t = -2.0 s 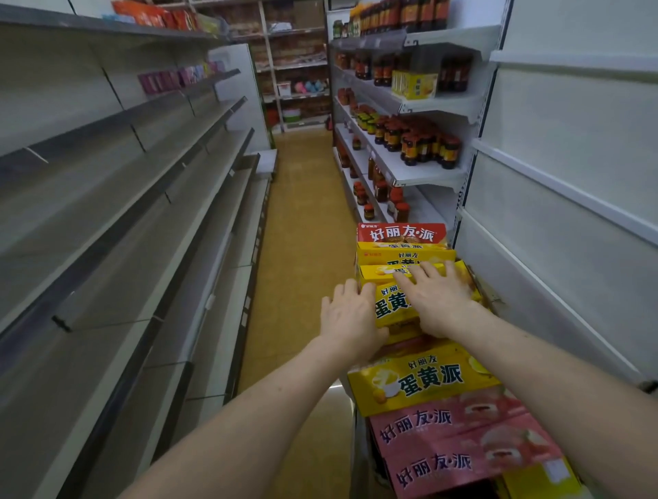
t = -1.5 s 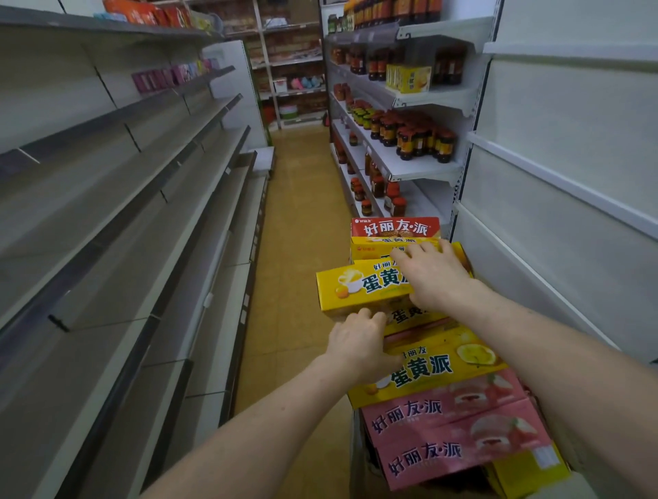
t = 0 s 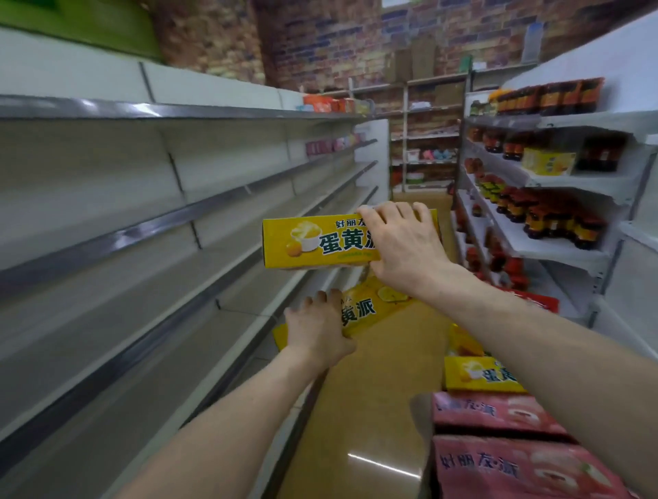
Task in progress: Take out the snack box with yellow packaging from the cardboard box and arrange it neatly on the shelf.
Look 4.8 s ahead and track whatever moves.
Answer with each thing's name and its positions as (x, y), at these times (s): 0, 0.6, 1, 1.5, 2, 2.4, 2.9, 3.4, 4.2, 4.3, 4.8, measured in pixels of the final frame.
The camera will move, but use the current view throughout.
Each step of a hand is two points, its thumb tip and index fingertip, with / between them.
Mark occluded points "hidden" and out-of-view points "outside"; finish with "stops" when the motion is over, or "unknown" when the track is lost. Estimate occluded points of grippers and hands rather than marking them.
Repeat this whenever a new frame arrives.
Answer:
yellow egg-yolk pie box: (350, 240) (88, 187) outside hidden hidden hidden hidden hidden hidden hidden hidden
yellow egg-yolk pie box: (344, 314) (55, 336) outside hidden hidden hidden hidden hidden hidden hidden hidden
left hand: (355, 335)/(337, 291) (96, 331)/(41, 332) outside unknown
right hand: (373, 254)/(362, 204) (128, 225)/(135, 151) outside unknown

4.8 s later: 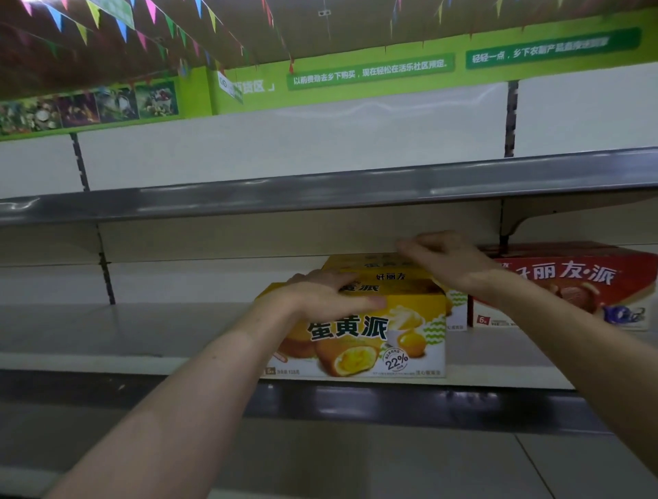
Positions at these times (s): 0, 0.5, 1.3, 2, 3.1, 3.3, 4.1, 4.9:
yellow egg-yolk pie box: (352, 331) (385, 322) (387, 316) (385, 305) (383, 287) stops
left hand: (390, 303)/(361, 275) (359, 329)/(341, 271) (358, 321)/(352, 264) (376, 341)/(372, 264) outside outside unknown
right hand: (395, 240)/(392, 247) (439, 321)/(430, 272) (446, 311)/(441, 270) (432, 327)/(416, 268) outside outside unknown

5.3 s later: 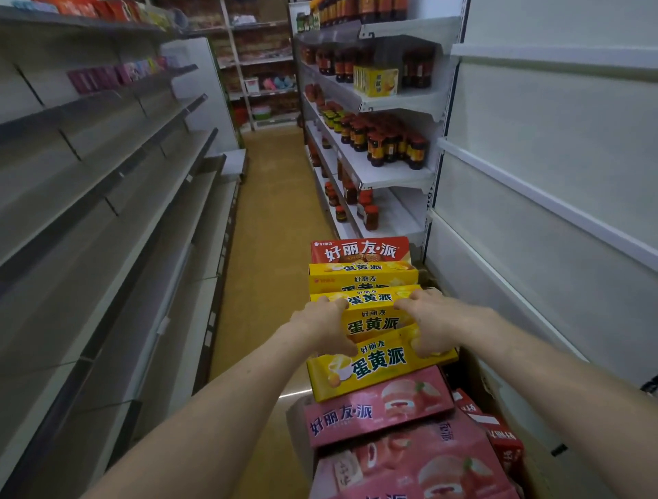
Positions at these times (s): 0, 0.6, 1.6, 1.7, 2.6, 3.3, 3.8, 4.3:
yellow egg-yolk pie box: (380, 360) (381, 357) (333, 344) (303, 338) hidden hidden hidden hidden
left hand: (359, 351)/(347, 302) (363, 390)/(363, 332) (306, 342)/(300, 309) (273, 344)/(266, 313) unknown
right hand: (419, 348)/(393, 302) (435, 358)/(400, 314) (374, 278)/(374, 205) (353, 270)/(369, 192) unknown

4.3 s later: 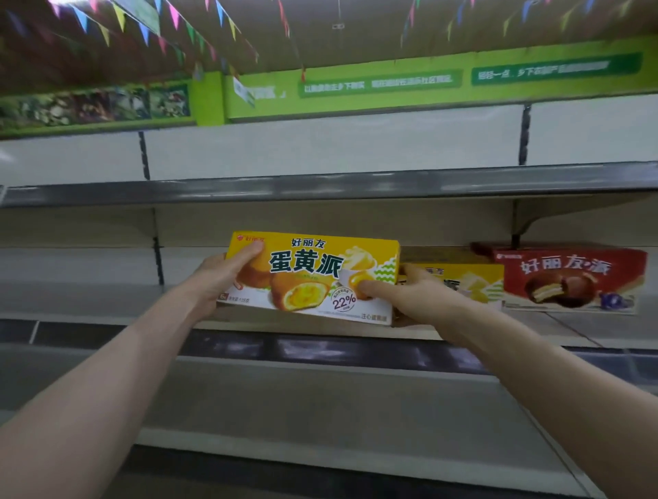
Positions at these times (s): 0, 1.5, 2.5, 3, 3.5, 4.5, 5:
left hand: (264, 244)/(263, 261) (278, 262)/(269, 245) (301, 281)/(302, 244) (318, 252)/(319, 251) (536, 347)/(541, 357) unknown
right hand: (352, 285)/(371, 278) (339, 281)/(335, 254) (325, 282)/(317, 250) (322, 296)/(327, 293) (568, 392)/(576, 400) unknown

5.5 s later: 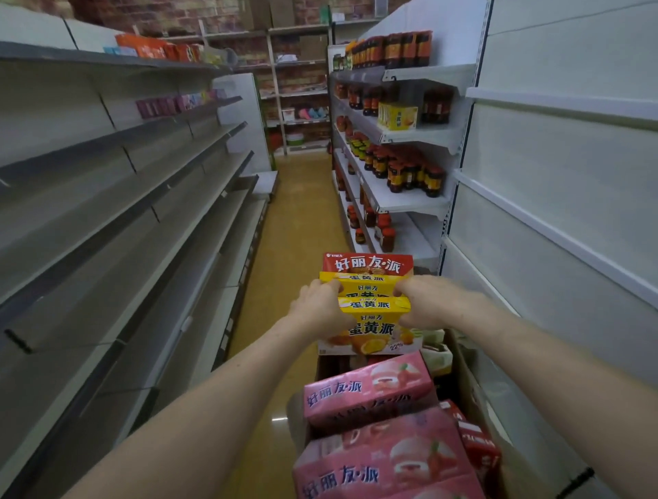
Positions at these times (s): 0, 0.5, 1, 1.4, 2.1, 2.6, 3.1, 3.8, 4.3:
yellow egg-yolk pie box: (368, 324) (372, 319) (367, 324) (351, 318) (134, 354) hidden hidden hidden hidden
left hand: (356, 320)/(342, 284) (366, 323)/(354, 289) (359, 328)/(352, 295) (344, 327)/(334, 289) (114, 368)/(91, 306) unknown
right hand: (399, 319)/(394, 297) (388, 325)/(379, 289) (388, 327)/(377, 294) (371, 323)/(358, 287) (161, 354)/(131, 293) unknown

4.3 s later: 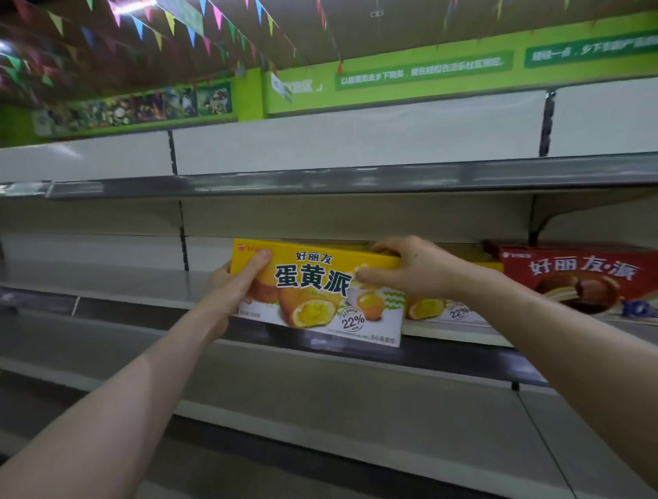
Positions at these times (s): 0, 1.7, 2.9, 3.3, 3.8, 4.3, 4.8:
yellow egg-yolk pie box: (317, 292) (303, 272) (299, 271) (299, 271) hidden hidden hidden
left hand: (277, 250)/(267, 262) (281, 263)/(277, 250) (323, 245)/(328, 234) (479, 301)/(486, 293) unknown
right hand: (353, 271)/(366, 248) (331, 271)/(336, 259) (328, 281)/(326, 274) (505, 346)/(506, 335) unknown

